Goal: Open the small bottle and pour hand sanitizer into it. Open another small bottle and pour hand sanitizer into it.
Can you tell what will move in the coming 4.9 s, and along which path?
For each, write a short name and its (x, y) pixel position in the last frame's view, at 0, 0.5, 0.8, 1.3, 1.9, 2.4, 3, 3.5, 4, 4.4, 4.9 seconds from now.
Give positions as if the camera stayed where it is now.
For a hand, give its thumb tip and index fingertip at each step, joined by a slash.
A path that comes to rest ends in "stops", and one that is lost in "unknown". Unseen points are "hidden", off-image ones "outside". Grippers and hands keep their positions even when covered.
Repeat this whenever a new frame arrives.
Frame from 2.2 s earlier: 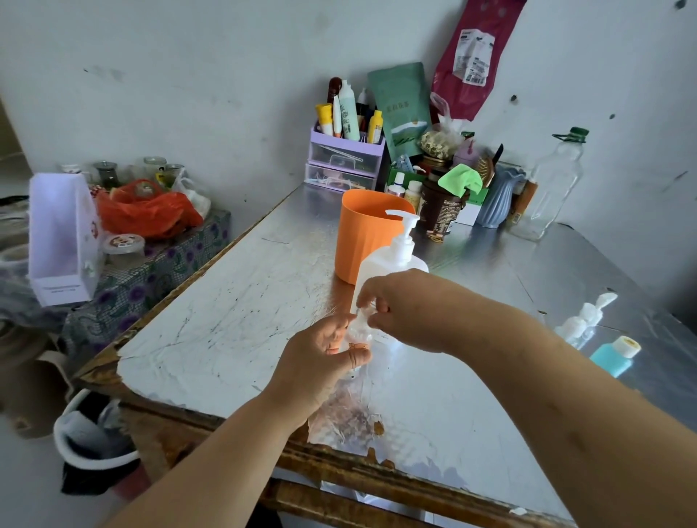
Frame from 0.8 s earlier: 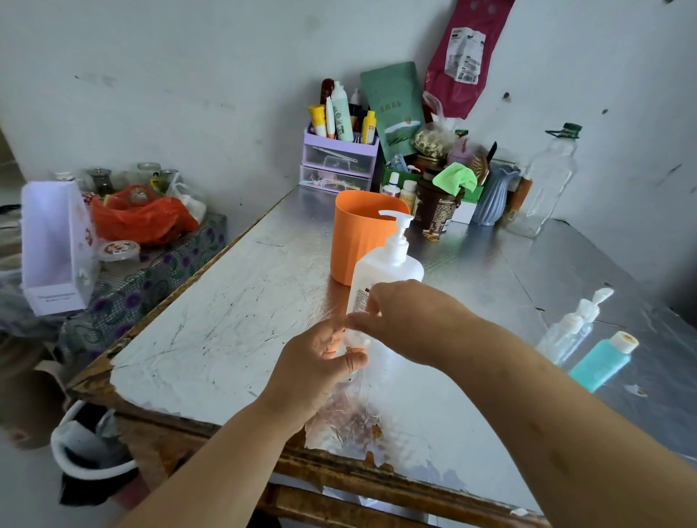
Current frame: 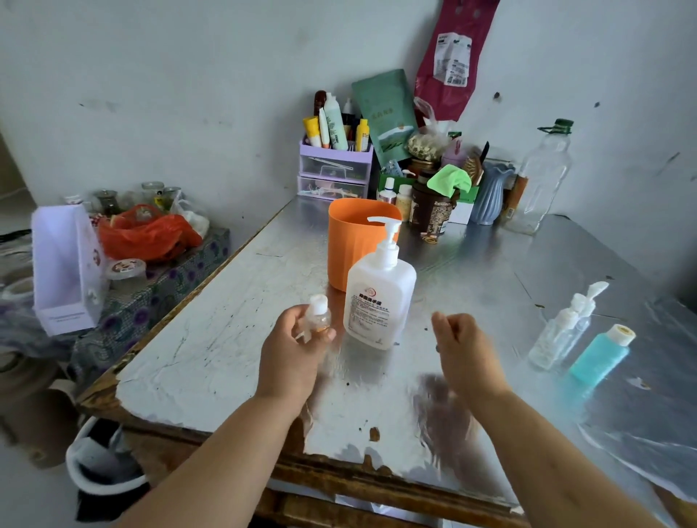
small clear bottle with white cap: (317, 319) (313, 286) (323, 288) stops
small clear pump bottle: (552, 341) (552, 341) (552, 341) hidden hidden (397, 346) (394, 357) (406, 356) (495, 367) (486, 360) (429, 355)
small white pump head: (567, 317) (567, 317) (567, 317) hidden hidden hidden (423, 312) (416, 318) (495, 316) (483, 316) (427, 314)
small bluish clear pump bottle: (580, 316) (580, 316) (580, 316) (580, 316) (580, 316) (580, 316) (580, 316) (580, 316) (580, 316) (589, 318) (511, 300)
small turquoise bottle: (601, 356) (601, 356) (601, 356) (601, 356) (601, 356) (601, 356) (601, 356) (601, 356) (601, 356) (594, 352) (521, 324)
left hand: (334, 325)/(313, 307) (324, 293)/(309, 281) (317, 309)/(305, 301) (368, 336)/(368, 334) (377, 347)/(380, 341) (412, 360)/(393, 346) (412, 364)/(403, 332) (424, 373)/(404, 341) (516, 375)/(485, 352) (503, 371)/(476, 351) (443, 364)/(422, 338)
right hand: (436, 312)/(439, 335) (426, 335)/(428, 335) (422, 334)/(427, 333) (519, 302)/(531, 280) (574, 318)/(548, 293) (407, 305)/(399, 295) (387, 334)/(405, 303) (428, 320)/(429, 310) (586, 351)/(655, 359) (558, 340)/(588, 329) (499, 319)/(512, 306)

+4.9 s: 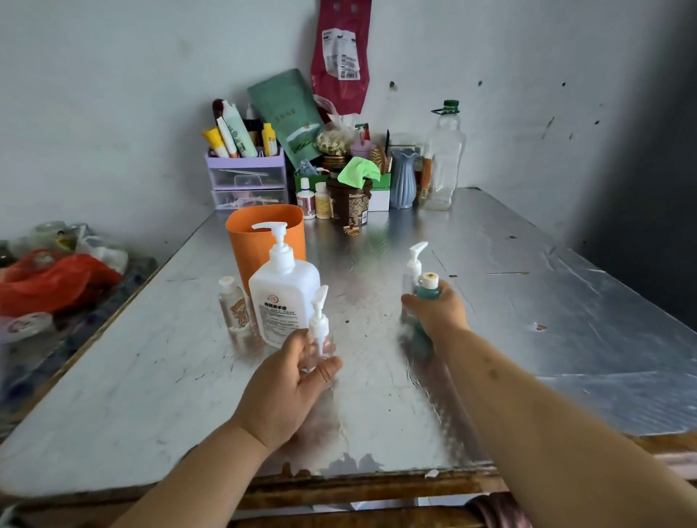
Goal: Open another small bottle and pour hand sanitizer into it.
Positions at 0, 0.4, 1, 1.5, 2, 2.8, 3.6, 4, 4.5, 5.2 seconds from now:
small clear pump bottle: (319, 352) (286, 358) (286, 362) (281, 365) (283, 365) (282, 353) (263, 346) (250, 344) (251, 305) (285, 262)
small white pump head: (319, 311) (291, 321) (293, 320) (289, 320) (289, 320) (395, 316) hidden hidden (392, 343) (392, 343)
small bluish clear pump bottle: (412, 279) (357, 279) (345, 286) stops
small turquoise bottle: (427, 298) (373, 297) (357, 312) stops
large white hand sanitizer pump bottle: (284, 298) (284, 298) (284, 298) (284, 298) (284, 298) (284, 298) (284, 298) (287, 301) (315, 333) (310, 328)
left hand: (340, 356)/(327, 335) (308, 364)/(298, 340) (307, 365)/(295, 334) (306, 362)/(294, 326) (305, 364)/(299, 329) (302, 364)/(291, 339) (284, 350)/(270, 322) (274, 344)/(259, 320) (276, 307)/(261, 291) (297, 274)/(284, 258)
right hand: (406, 298)/(418, 283) (351, 297)/(372, 281) (267, 339)/(286, 324) (266, 340)/(278, 310) (261, 338)/(275, 310) (380, 319)/(381, 330) (294, 269)/(315, 244) (271, 236)/(264, 230) (276, 214)/(287, 244) (304, 211)/(294, 241)

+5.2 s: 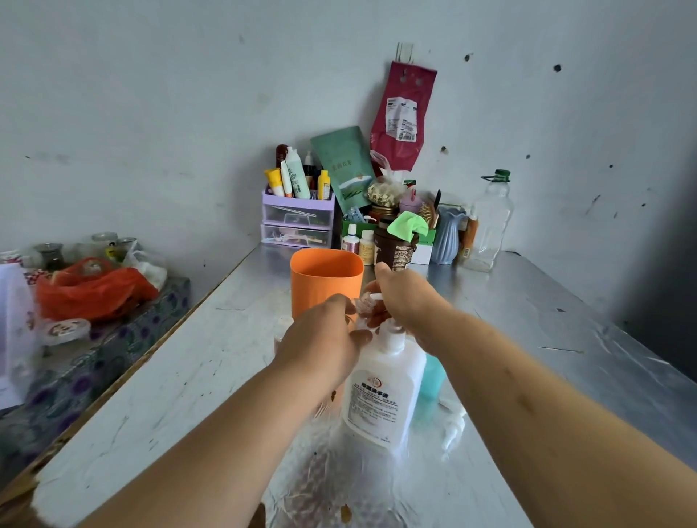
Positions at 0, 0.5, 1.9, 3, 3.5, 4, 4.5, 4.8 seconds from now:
left hand: (370, 328)/(356, 309) (372, 325)/(368, 302) (368, 344)/(361, 317) (370, 337)/(360, 321) (369, 334)/(361, 308) (368, 335)/(358, 321) (367, 332)/(359, 313) (366, 338)/(358, 320)
right hand: (384, 266)/(366, 292) (384, 269)/(367, 294) (383, 295)/(371, 304) (391, 301)/(376, 333) (385, 287)/(367, 325) (391, 299)/(379, 319) stops

